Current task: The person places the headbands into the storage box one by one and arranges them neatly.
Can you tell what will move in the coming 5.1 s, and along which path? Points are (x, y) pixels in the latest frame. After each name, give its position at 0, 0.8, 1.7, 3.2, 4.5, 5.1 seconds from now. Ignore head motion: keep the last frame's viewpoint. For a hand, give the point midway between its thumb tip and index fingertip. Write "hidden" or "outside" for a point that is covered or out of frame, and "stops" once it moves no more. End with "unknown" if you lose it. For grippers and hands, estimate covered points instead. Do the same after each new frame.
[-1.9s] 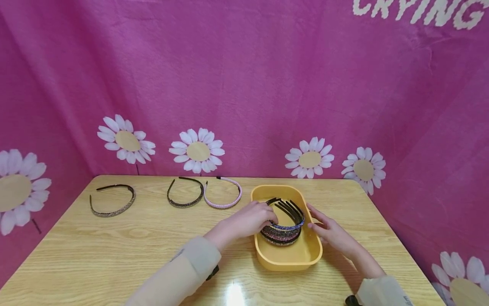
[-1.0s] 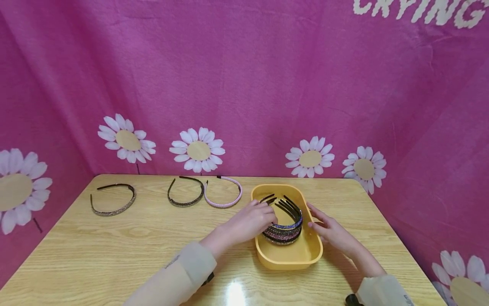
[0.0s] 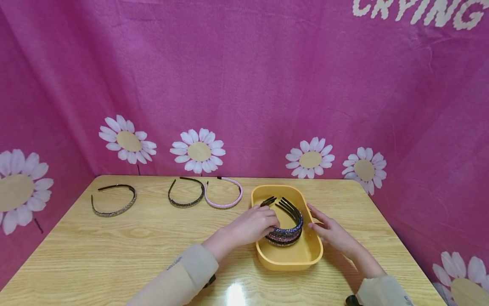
black glitter headband: (185, 205) (185, 205) (185, 205) (191, 205) (186, 199) (184, 192)
left hand: (278, 226) (269, 215) (223, 192) (198, 202) (188, 198) (187, 192)

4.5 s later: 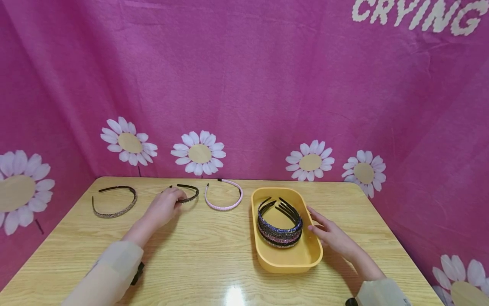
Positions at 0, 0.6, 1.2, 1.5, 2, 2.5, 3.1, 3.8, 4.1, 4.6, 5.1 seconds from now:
black glitter headband: (187, 200) (186, 193) (192, 187) (197, 185) (216, 182) (239, 189) (267, 203) (283, 217) (285, 221) (286, 226) (285, 228)
left hand: (189, 200) (188, 193) (195, 188) (199, 185) (216, 184) (237, 190) (259, 204) (278, 215) (279, 218) (281, 223) (281, 224)

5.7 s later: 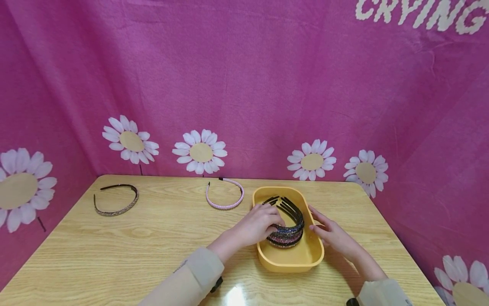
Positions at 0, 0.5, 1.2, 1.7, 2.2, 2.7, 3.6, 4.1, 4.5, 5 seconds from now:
champagne glitter headband: (116, 213) (116, 213) (116, 213) (116, 213) (116, 213) (116, 213) (116, 213) (124, 210) (130, 211) (132, 211)
left hand: (282, 225) (283, 224) (275, 216) (258, 203) (226, 193) (182, 186) (139, 195) (134, 205) (137, 208) (137, 211)

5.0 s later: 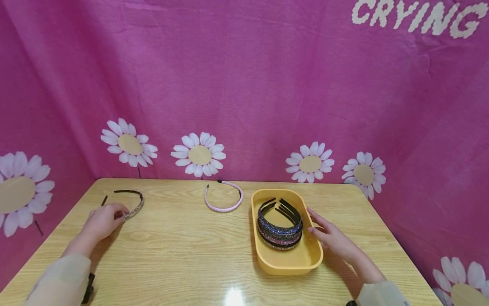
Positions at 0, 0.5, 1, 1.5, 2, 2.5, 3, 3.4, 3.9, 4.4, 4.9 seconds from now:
champagne glitter headband: (131, 214) (134, 209) (137, 205) (143, 197) (153, 191) (172, 187) (197, 186) (225, 191) (255, 201) (275, 209) (281, 214)
left hand: (136, 214) (139, 208) (141, 203) (148, 197) (157, 191) (170, 189) (194, 188) (219, 194) (245, 202) (264, 209) (274, 212)

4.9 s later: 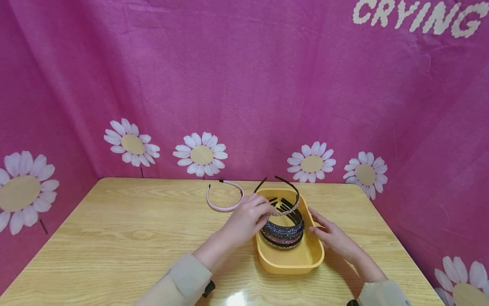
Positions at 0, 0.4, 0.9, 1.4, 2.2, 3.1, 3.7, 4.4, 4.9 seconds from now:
champagne glitter headband: (283, 213) (285, 219) (287, 223) (287, 225) stops
left hand: (275, 212) (280, 215) (281, 219) (281, 221) (282, 221) (257, 201) (238, 200) (232, 207) (230, 211)

